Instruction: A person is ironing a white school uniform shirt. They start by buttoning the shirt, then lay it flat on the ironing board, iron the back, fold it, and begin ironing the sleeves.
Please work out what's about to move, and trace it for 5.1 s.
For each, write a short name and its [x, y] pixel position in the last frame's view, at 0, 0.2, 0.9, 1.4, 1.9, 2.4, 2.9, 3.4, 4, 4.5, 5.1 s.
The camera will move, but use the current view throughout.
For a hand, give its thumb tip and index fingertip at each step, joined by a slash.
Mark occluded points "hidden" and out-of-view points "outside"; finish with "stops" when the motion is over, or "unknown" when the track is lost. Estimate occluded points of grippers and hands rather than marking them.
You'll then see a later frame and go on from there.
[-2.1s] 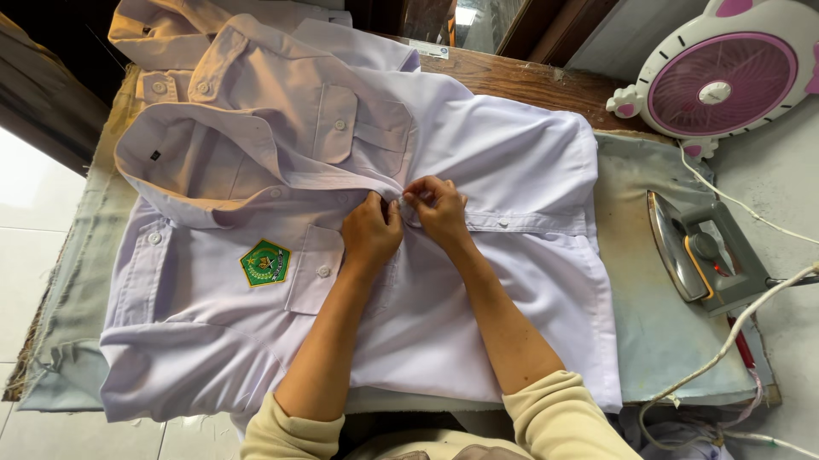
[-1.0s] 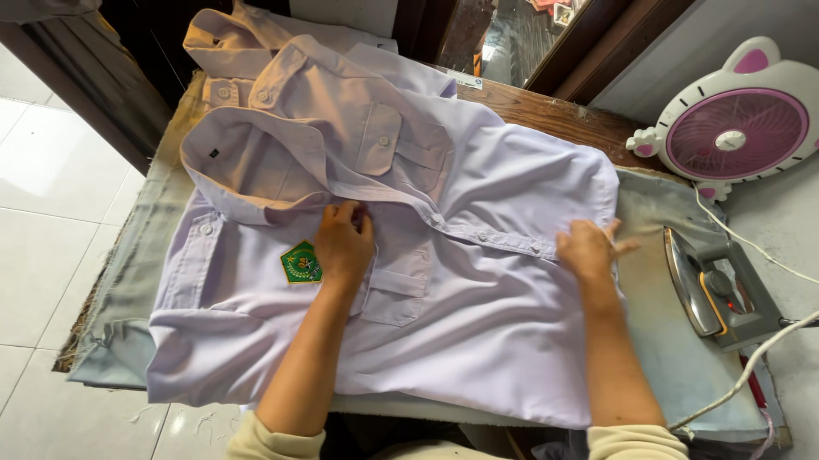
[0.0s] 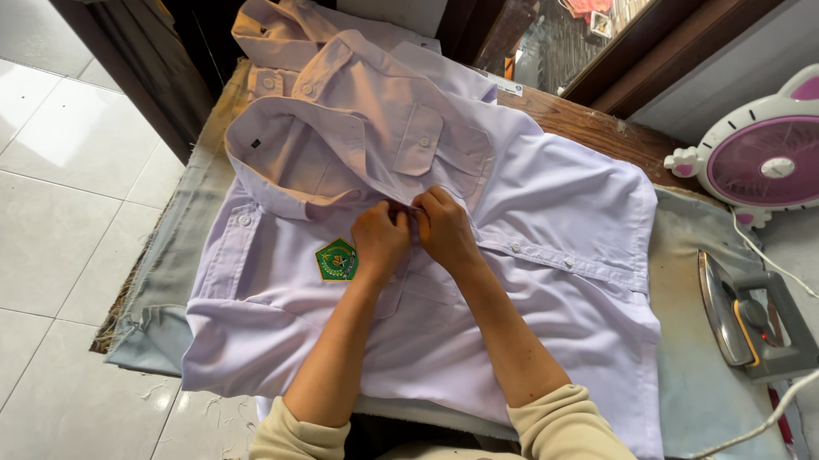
left hand: [403, 220]/[395, 225] [402, 221]/[401, 222] [395, 223]/[397, 226] [406, 218]/[401, 226] [399, 213]/[399, 225] [396, 211]/[389, 224] [391, 213]/[383, 222] [400, 221]/[381, 217] [351, 213]/[342, 197] [339, 199]/[337, 190] [347, 196]/[343, 199]
right hand: [420, 217]/[417, 217] [418, 214]/[418, 214] [404, 213]/[411, 221] [413, 214]/[413, 216] [409, 221]/[411, 219] [408, 225]/[407, 220] [404, 229]/[407, 218] [406, 215]/[407, 212] [407, 210]/[406, 206] [345, 194]/[355, 192] [354, 193]/[363, 191]

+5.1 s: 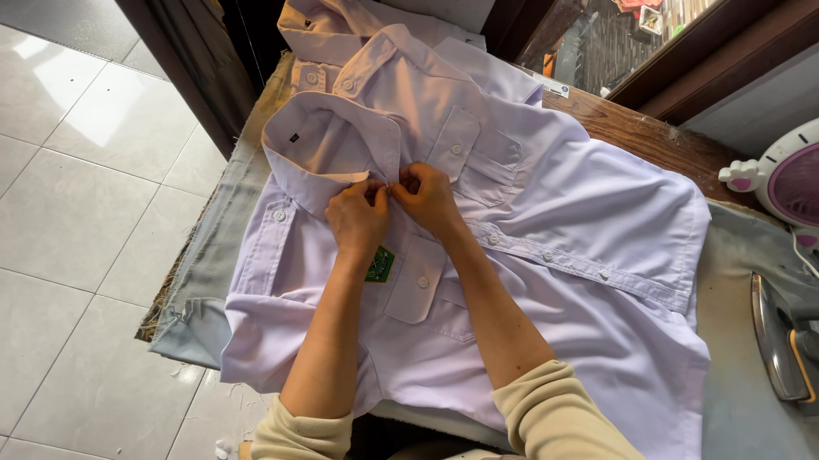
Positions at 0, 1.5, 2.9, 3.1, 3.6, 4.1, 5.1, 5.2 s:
right hand: [392, 193]/[402, 191] [394, 195]/[400, 195] [385, 208]/[392, 193] [395, 197]/[396, 189] [399, 193]/[397, 187] [399, 189]/[401, 190] [387, 199]/[389, 197] [386, 194]/[388, 193]

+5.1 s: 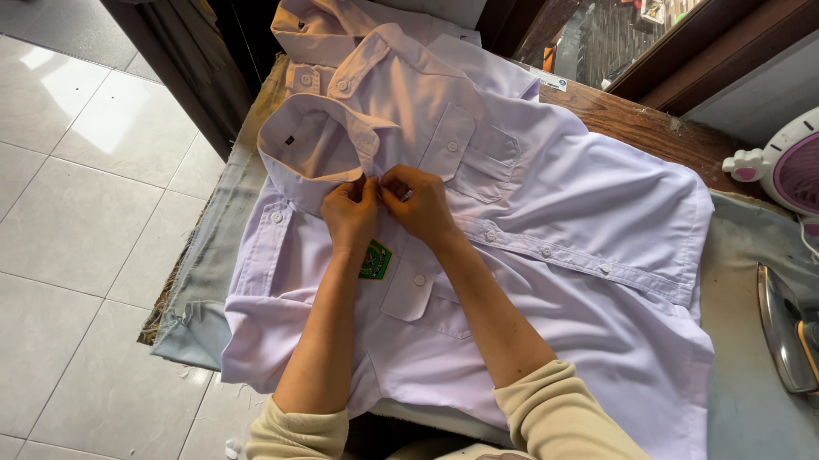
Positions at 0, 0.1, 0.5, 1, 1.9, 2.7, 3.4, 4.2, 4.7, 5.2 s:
left hand: [376, 186]/[372, 192] [374, 182]/[369, 190] [373, 187]/[370, 194] [370, 189]/[369, 193] [348, 194]/[343, 188] [320, 183]/[319, 190] [321, 179]/[322, 182] [335, 202]/[329, 202] [329, 188]/[329, 193] [326, 182]/[327, 187]
right hand: [381, 197]/[382, 195] [380, 192]/[381, 191] [381, 199]/[382, 195] [388, 196]/[383, 194] [348, 150]/[362, 164] [330, 183]/[337, 187] [334, 181]/[336, 185] [343, 193]/[353, 198] [340, 194]/[344, 195] [350, 187]/[341, 190]

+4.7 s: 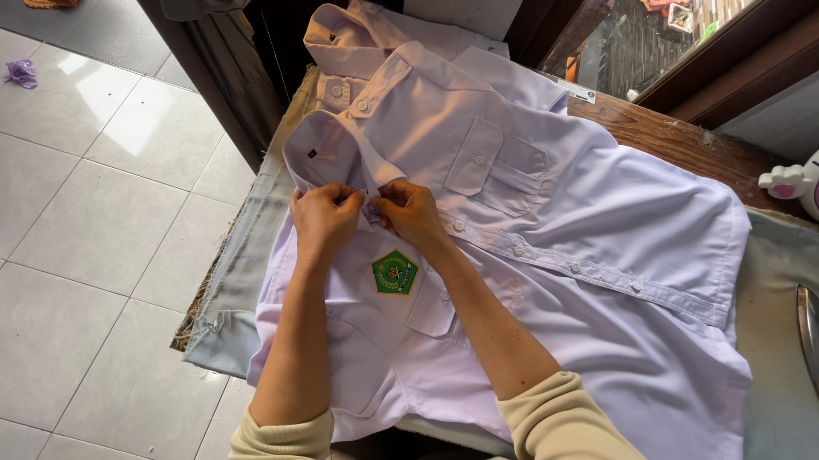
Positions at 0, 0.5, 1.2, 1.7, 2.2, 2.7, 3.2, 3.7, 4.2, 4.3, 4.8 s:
left hand: [361, 202]/[361, 206] [359, 195]/[359, 200] [360, 197]/[368, 201] [351, 203]/[356, 183] [357, 214]/[358, 204] [361, 198]/[365, 188] [365, 192]/[365, 190] [373, 194]/[370, 196] [380, 196]/[369, 184] [379, 197]/[369, 189] [378, 209]/[372, 206]
right hand: [372, 207]/[375, 208] [382, 201]/[373, 204] [365, 205]/[366, 210] [362, 203]/[364, 210] [362, 206]/[365, 209] [368, 202]/[374, 203] [369, 199]/[373, 195] [378, 206]/[382, 200] [386, 206]/[386, 194] [385, 209]/[382, 193] [395, 207]/[389, 192]

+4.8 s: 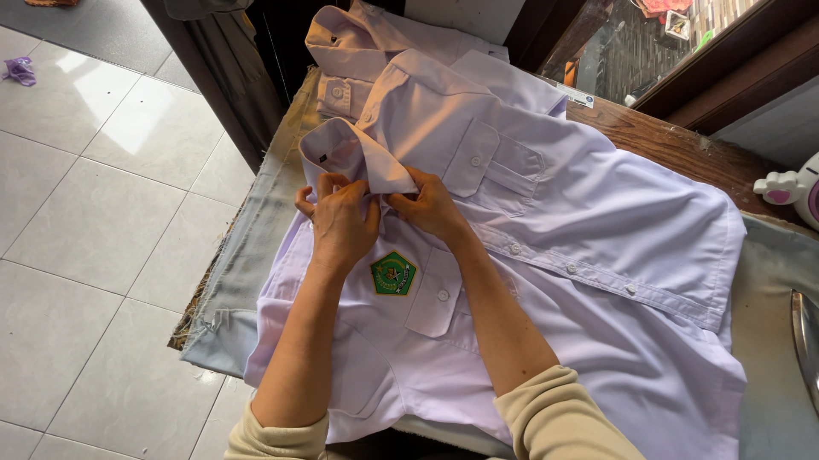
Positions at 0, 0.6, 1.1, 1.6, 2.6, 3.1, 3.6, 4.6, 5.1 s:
left hand: [376, 208]/[370, 205] [382, 200]/[373, 196] [386, 204]/[378, 199] [387, 200]/[382, 197] [393, 205]/[383, 200] [394, 210]/[384, 202] [390, 192]/[384, 196] [380, 189]/[373, 193] [376, 188]/[373, 193]
right hand: [394, 206]/[387, 191] [393, 195]/[389, 192] [393, 195]/[395, 195] [396, 188]/[397, 191] [394, 199]/[401, 199] [402, 198]/[405, 206] [399, 193]/[396, 186] [386, 189]/[390, 181] [387, 191]/[391, 189]

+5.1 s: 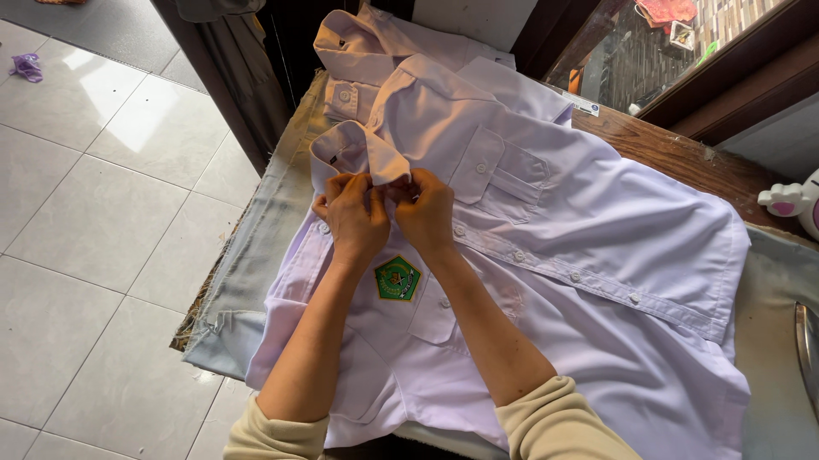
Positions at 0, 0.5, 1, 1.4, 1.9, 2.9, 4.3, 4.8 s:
white uniform shirt with green badge: [513, 259] [514, 258] [513, 259] [513, 258] [512, 259] [520, 268] [498, 274] [495, 274]
left hand: [381, 192]/[378, 198] [393, 200]/[382, 201] [392, 204]/[385, 204] [392, 197]/[384, 201] [383, 191]/[375, 188] [363, 188]/[343, 164] unknown
right hand: [392, 195]/[397, 194] [403, 188]/[410, 194] [403, 189]/[401, 195] [402, 194]/[397, 184] [391, 200]/[389, 195] [410, 234]/[396, 264] [740, 334]/[741, 348] [700, 373]/[730, 379]

